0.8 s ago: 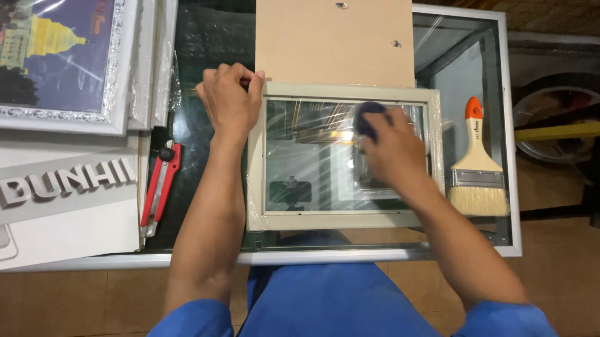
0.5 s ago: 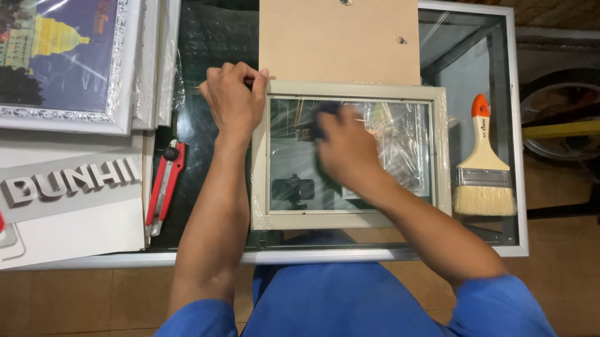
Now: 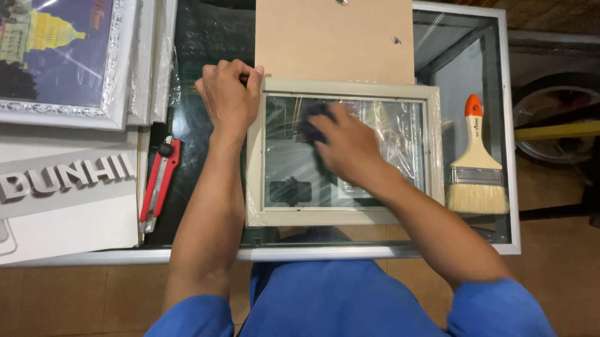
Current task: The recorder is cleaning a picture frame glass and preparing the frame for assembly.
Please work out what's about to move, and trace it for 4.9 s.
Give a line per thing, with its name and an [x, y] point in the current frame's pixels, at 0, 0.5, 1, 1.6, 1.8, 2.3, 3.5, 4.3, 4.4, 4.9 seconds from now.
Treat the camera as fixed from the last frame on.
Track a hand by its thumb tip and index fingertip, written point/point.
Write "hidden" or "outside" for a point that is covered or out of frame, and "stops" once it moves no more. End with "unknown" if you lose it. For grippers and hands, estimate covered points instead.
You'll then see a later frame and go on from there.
dark blue cloth: [318, 123] [309, 138] [312, 188] [281, 174] [298, 181] [321, 168] [382, 129] [386, 130] [403, 133] [275, 115]
right hand: [323, 144]/[315, 117] [313, 156]/[306, 129] [334, 205]/[310, 187] [282, 186]/[277, 169] [297, 194]/[292, 174] [316, 177]/[316, 156] [374, 127]/[381, 112] [379, 131]/[385, 114] [400, 132]/[406, 115] [277, 131]/[272, 115]

